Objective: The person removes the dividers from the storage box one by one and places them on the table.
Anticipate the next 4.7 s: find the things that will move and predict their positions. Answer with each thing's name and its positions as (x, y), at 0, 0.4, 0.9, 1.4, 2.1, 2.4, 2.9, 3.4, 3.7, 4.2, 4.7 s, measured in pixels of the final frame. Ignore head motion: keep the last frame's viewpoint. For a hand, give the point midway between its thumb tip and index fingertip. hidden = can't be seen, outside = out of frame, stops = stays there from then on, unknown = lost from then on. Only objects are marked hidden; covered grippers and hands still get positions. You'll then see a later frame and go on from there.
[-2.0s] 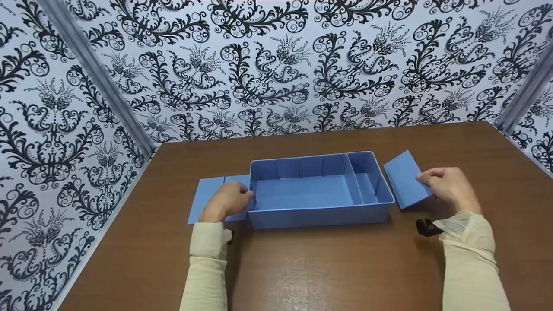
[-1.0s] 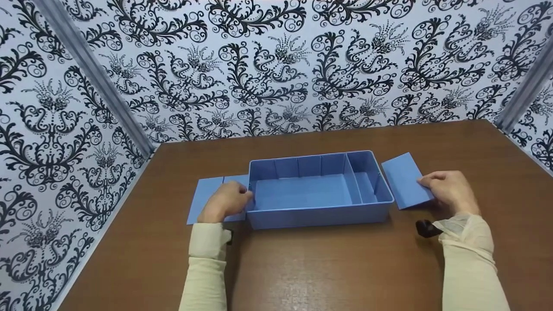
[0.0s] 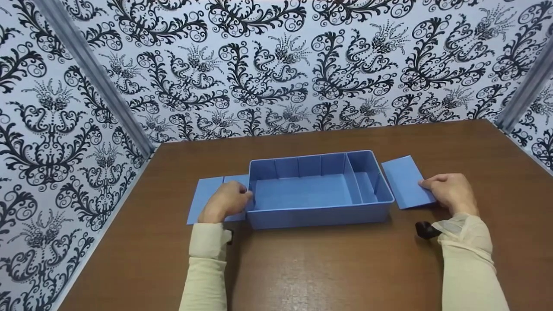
blue plastic divider: (409, 182) (408, 182) (407, 183) (407, 184) (408, 183) (404, 184) (402, 191) stops
right hand: (423, 185) (423, 185) (423, 186) (423, 186) (423, 187) (424, 187) (422, 177) (410, 162) (399, 159) (382, 164) (371, 169)

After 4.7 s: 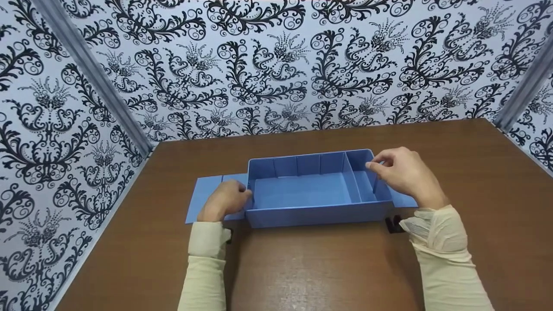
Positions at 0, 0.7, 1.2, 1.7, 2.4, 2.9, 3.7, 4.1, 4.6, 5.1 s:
right hand: (370, 168) (363, 173) (355, 177) (354, 179) (352, 181) (351, 184) (355, 186) (354, 183) stops

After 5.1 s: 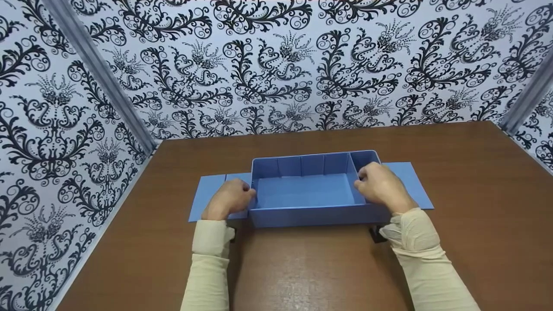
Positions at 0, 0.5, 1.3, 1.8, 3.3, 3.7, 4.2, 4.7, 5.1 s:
blue plastic divider: (355, 177) (356, 177) (356, 176) (357, 173) (359, 171) (359, 170) stops
right hand: (357, 183) (361, 187) (358, 183) (360, 179) (363, 168) (364, 167) (365, 165) (366, 162) (368, 161)

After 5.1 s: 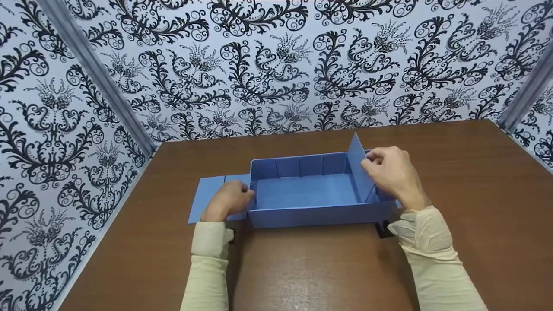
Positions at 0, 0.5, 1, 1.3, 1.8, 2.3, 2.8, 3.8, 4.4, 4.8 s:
blue plastic divider: (360, 168) (364, 166) (371, 161) (379, 157) (389, 154) (397, 152) (409, 152) (425, 159) (433, 167) (440, 168)
right hand: (365, 161) (369, 158) (379, 153) (390, 150) (399, 148) (408, 147) (421, 147) (438, 155) (447, 162) (456, 165)

